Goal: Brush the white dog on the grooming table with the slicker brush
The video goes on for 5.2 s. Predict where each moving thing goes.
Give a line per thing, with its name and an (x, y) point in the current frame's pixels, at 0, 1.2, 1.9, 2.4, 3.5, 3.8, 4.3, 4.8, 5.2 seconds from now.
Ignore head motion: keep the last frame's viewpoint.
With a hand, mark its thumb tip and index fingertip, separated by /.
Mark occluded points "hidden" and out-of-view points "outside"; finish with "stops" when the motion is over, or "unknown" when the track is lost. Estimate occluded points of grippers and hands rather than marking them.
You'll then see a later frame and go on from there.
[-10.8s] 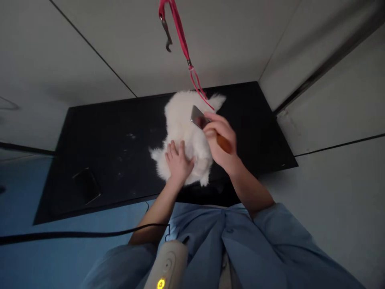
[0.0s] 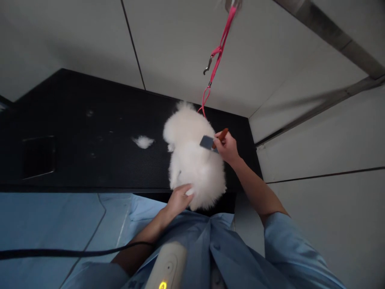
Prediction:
slicker brush with wooden handle: (212, 142) (209, 145) (211, 131) (207, 143) (204, 157) (201, 157) (213, 138) (206, 146) (206, 137)
left hand: (192, 192)/(197, 187) (193, 187)/(197, 187) (195, 186)/(199, 187) (190, 189)/(194, 190) (187, 190)/(190, 188) (186, 188)/(189, 186) stops
right hand: (213, 143)/(213, 141) (210, 142)/(211, 142) (210, 136)/(212, 136) (208, 142)/(210, 142) (210, 151)/(212, 150) (208, 149)/(210, 148) (211, 144)/(212, 143) (209, 146)/(211, 145) (204, 145)/(205, 143)

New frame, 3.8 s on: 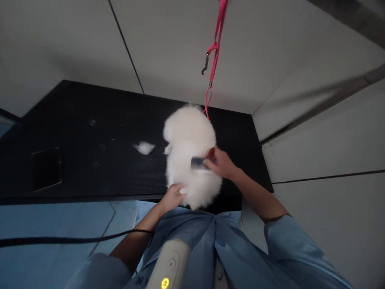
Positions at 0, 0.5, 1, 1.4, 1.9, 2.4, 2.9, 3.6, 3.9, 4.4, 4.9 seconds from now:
slicker brush with wooden handle: (202, 161) (214, 140) (207, 150) (206, 140) (192, 157) (192, 138) (189, 144) (193, 130) (195, 129) (184, 161) (189, 123)
right hand: (209, 152)/(211, 151) (211, 147)/(213, 146) (209, 149)/(212, 148) (204, 148)/(206, 147) (197, 149)/(198, 147) (191, 141)/(194, 139) (188, 143)/(191, 142) (189, 137)/(193, 137) (190, 135)/(194, 135) (181, 143)/(184, 142) (184, 130)/(187, 130)

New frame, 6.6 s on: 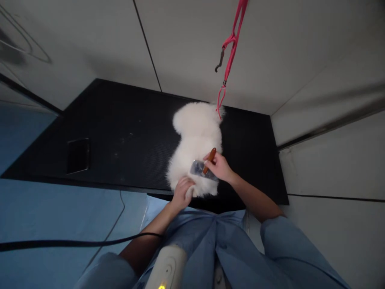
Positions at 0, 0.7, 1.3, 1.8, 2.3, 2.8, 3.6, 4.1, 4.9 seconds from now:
slicker brush with wooden handle: (205, 168) (223, 165) (223, 176) (206, 190) (222, 185) (222, 183) (206, 186) (227, 173) (209, 180)
left hand: (193, 187)/(196, 187) (186, 178)/(188, 180) (188, 174)/(188, 180) (191, 177)/(187, 179) (191, 180)/(186, 182) (191, 180)/(191, 181) (189, 175)/(186, 175) (184, 169)/(187, 174) (197, 175)/(196, 175)
right hand: (214, 149)/(215, 148) (225, 162)/(225, 161) (226, 172)/(227, 172) (222, 179)/(223, 178) (226, 181)/(227, 180) (226, 178)/(225, 179) (223, 175)/(222, 174) (224, 172)/(224, 171) (220, 168)/(222, 169)

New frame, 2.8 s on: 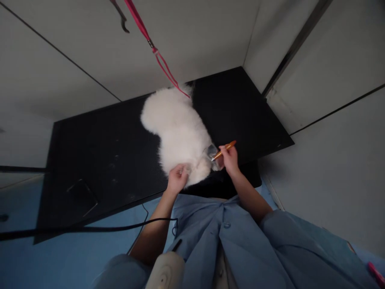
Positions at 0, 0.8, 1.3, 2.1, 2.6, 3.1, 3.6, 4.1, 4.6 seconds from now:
slicker brush with wooden handle: (217, 156) (202, 166) (215, 144) (203, 160) (200, 147) (202, 129) (207, 150) (211, 151) (217, 141)
left hand: (188, 168)/(189, 169) (183, 164)/(182, 166) (172, 161)/(182, 164) (191, 161)/(191, 162) (196, 164)/(193, 160) (196, 165)/(194, 165) (196, 165)/(193, 159) (196, 167)/(194, 163) unknown
right hand: (218, 149)/(220, 151) (211, 148)/(212, 148) (211, 145)/(212, 144) (207, 143)/(210, 143) (199, 137)/(201, 136) (199, 131)/(202, 129) (208, 141)/(210, 141) (213, 142)/(214, 140) (215, 137)/(217, 137)

